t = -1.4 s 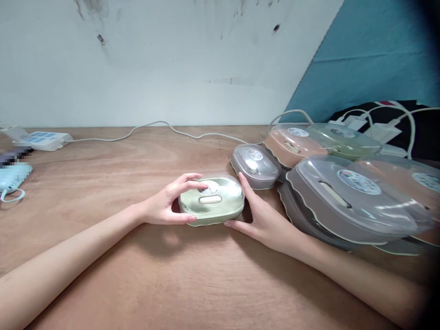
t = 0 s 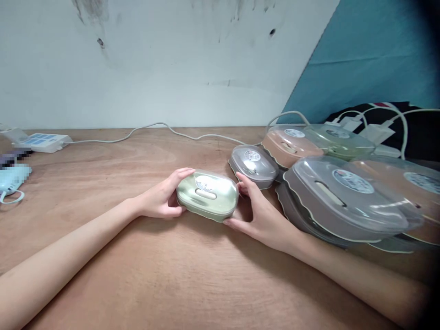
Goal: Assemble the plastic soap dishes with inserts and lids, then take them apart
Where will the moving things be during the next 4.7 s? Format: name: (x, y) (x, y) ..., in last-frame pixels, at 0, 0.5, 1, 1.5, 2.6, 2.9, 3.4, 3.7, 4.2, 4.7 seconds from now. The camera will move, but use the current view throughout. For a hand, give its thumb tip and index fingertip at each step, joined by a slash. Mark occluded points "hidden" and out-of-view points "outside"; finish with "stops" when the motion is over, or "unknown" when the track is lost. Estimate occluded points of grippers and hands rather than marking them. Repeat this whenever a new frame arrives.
clear lid of the green soap dish: (208, 191) (208, 183) (207, 169) (255, 145) (259, 145) stops
green slotted soap dish insert: (207, 197) (209, 190) (209, 177) (257, 153) stops
left hand: (184, 206)/(198, 172) (191, 201)/(192, 165) (203, 170)/(190, 158) (252, 142)/(232, 139) (212, 204)/(213, 186) (169, 248)/(190, 229) unknown
right hand: (225, 220)/(232, 175) (225, 224)/(225, 180) (228, 212)/(236, 170) (231, 212)/(227, 185) (229, 211)/(220, 193) (244, 255)/(221, 228) unknown

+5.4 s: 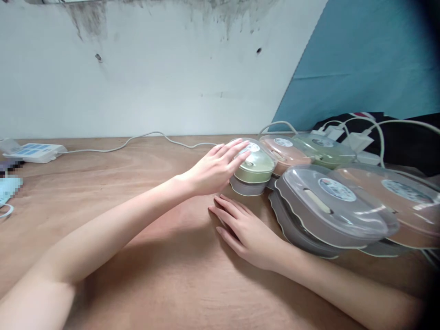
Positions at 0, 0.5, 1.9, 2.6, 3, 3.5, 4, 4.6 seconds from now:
clear lid of the green soap dish: (254, 155) (253, 157) (201, 196) (202, 184) (201, 181) (155, 169) (145, 167) (145, 167)
green slotted soap dish insert: (254, 167) (253, 168) (200, 205) (203, 193) (206, 204) (201, 199) (211, 209) (199, 181)
cream base of the green soap dish: hidden hidden (198, 228) (200, 225) (202, 223) (199, 219) (207, 233) (210, 222)
left hand: (225, 171)/(248, 155) (235, 164)/(271, 155) (184, 192)/(194, 170) (204, 211)/(199, 178) (205, 198)/(201, 173) (173, 182)/(157, 165) (216, 240)/(215, 194) (204, 205)/(192, 172)
right hand: (220, 227)/(209, 209) (221, 227)/(210, 208) (225, 224)/(214, 207) (226, 226)/(210, 211) (225, 227)/(214, 220) (224, 225)/(212, 205) (217, 228)/(213, 224) (224, 226)/(214, 206)

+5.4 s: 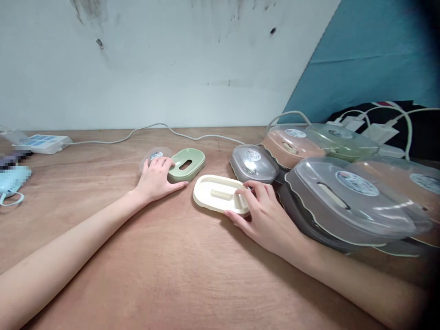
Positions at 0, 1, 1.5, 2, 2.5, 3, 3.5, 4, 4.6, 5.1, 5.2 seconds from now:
green slotted soap dish insert: (186, 165) (179, 161) (178, 160) (178, 161) (189, 174) stops
cream base of the green soap dish: (221, 195) (211, 181) (208, 162) (211, 161) (210, 164) stops
clear soap dish lid with sticker: (254, 162) (254, 162) (254, 162) (254, 162) (255, 171) (227, 222) (208, 219) (149, 155) (153, 157) (148, 154) (148, 154)
gray slotted soap dish insert: (254, 170) (254, 170) (254, 170) (254, 170) (255, 179) (227, 229) (209, 228) (203, 219) (205, 214) (206, 206) (200, 189)
cream soap dish base: hidden hidden hidden hidden hidden hidden hidden (202, 244) (201, 236) (210, 237) (206, 222)
left hand: (186, 182)/(175, 167) (183, 179)/(173, 167) (171, 166)/(162, 157) (179, 178)/(178, 170) (180, 179)/(179, 167) (200, 247)/(237, 201) (189, 244)/(208, 193) (158, 158)/(147, 149) (162, 160)/(151, 151) (187, 224)/(215, 183) (187, 208)/(208, 173)
right hand: (228, 211)/(235, 198) (224, 202)/(219, 201) (211, 201)/(209, 186) (210, 201)/(210, 185) (226, 202)/(226, 176) (223, 257)/(195, 256) (223, 250)/(229, 185) (220, 250)/(218, 192) (221, 245)/(207, 217) (223, 234)/(222, 185) (222, 232)/(231, 177)

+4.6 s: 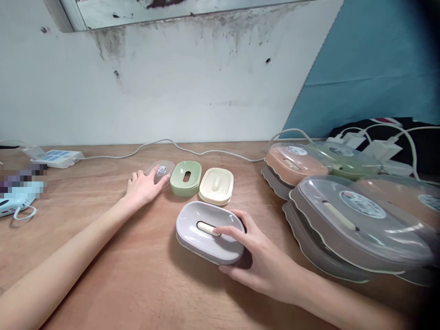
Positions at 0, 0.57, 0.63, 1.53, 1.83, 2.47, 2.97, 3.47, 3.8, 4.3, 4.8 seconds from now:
gray slotted soap dish insert: (210, 232) (211, 225) (206, 206) (192, 171) (192, 172) stops
cream soap dish base: (206, 257) (216, 258) (212, 241) (208, 234) (211, 226) (234, 180) (223, 174) (243, 174) (250, 175) stops
clear soap dish lid with sticker: (360, 213) (360, 213) (360, 213) (360, 213) (360, 213) (360, 213) (360, 213) (360, 213) (360, 213) (348, 207) (336, 202)
gray slotted soap dish insert: (355, 232) (355, 232) (355, 232) (355, 232) (355, 232) (355, 232) (355, 232) (355, 232) (355, 232) (342, 224) (330, 217)
left hand: (168, 175)/(158, 166) (192, 244)/(220, 201) (192, 226)/(213, 191) (189, 186)/(198, 167) (192, 188)/(199, 172) (192, 189)/(199, 173) (192, 188)/(199, 177) (192, 187)/(198, 175) (195, 188)/(199, 174) (168, 169)/(152, 165) (169, 167)/(153, 158)
right hand: (227, 267)/(213, 235) (229, 255)/(227, 203) (228, 253)/(236, 196) (232, 267)/(212, 230) (226, 255)/(214, 227) (231, 195)/(229, 183) (214, 189)/(213, 176) (229, 193)/(231, 178) (231, 196)/(239, 178) unknown

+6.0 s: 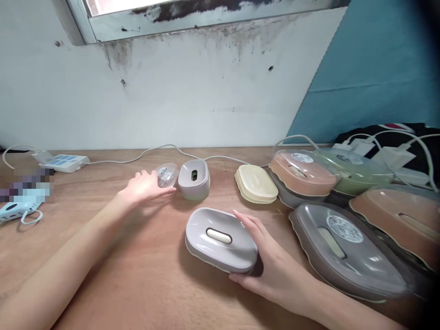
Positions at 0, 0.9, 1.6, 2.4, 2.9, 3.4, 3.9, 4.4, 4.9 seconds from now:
gray slotted soap dish insert: (221, 240) (192, 167) (197, 171) (198, 170) (199, 169) stops
cream soap dish base: (217, 267) (223, 236) (221, 241) (221, 240) (223, 238) (256, 172) (253, 176) (258, 177) (258, 177)
clear soap dish lid with sticker: (346, 240) (346, 240) (346, 240) (346, 240) (346, 240) (346, 240) (346, 240) (339, 237) (293, 247)
gray slotted soap dish insert: (343, 256) (343, 256) (343, 256) (343, 256) (343, 256) (343, 256) (343, 256) (331, 254) (288, 263)
left hand: (176, 189)/(156, 178) (197, 170)/(183, 161) (210, 180)/(195, 176) (202, 187)/(205, 169) (205, 187)/(207, 170) (206, 187)/(212, 169) (203, 183)/(205, 166) (203, 185)/(205, 169) (202, 188)/(209, 170)
right hand: (237, 269)/(232, 214) (233, 263)/(226, 221) (241, 278)/(222, 237) (236, 277)/(222, 229) (237, 270)/(226, 224) (249, 182)/(261, 175) (246, 185)/(257, 179) (305, 262)/(307, 223) (286, 304)/(268, 255)

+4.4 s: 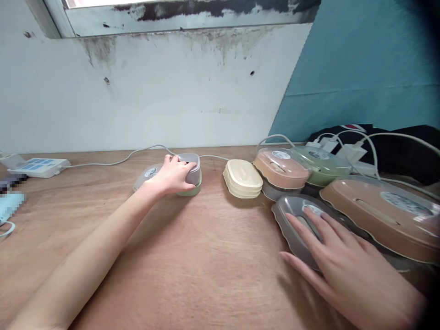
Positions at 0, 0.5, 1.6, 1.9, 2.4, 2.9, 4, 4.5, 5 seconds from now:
clear soap dish lid with sticker: (313, 224) (276, 236) (153, 173) (155, 174) (148, 173) stops
gray slotted soap dish insert: (307, 238) (272, 250) (219, 232) (219, 232) (219, 231) (226, 228) (191, 160) stops
cream soap dish base: hidden hidden (216, 257) (216, 256) (217, 255) (230, 261) (226, 218) (237, 168) (235, 169)
left hand: (193, 184)/(195, 168) (193, 187)/(199, 169) (163, 178)/(141, 167) (165, 189)/(146, 171) (166, 187)/(147, 157) (209, 251)/(224, 202) (202, 167)/(188, 162) (199, 164)/(186, 168) (207, 163)/(194, 160)
right hand: (287, 248)/(287, 214) (272, 287)/(255, 245) (238, 261)/(234, 201) (237, 260)/(232, 203) (238, 261)/(224, 212) (242, 256)/(236, 202) (244, 243)/(238, 239) (240, 183)/(242, 175) (238, 182)/(236, 179)

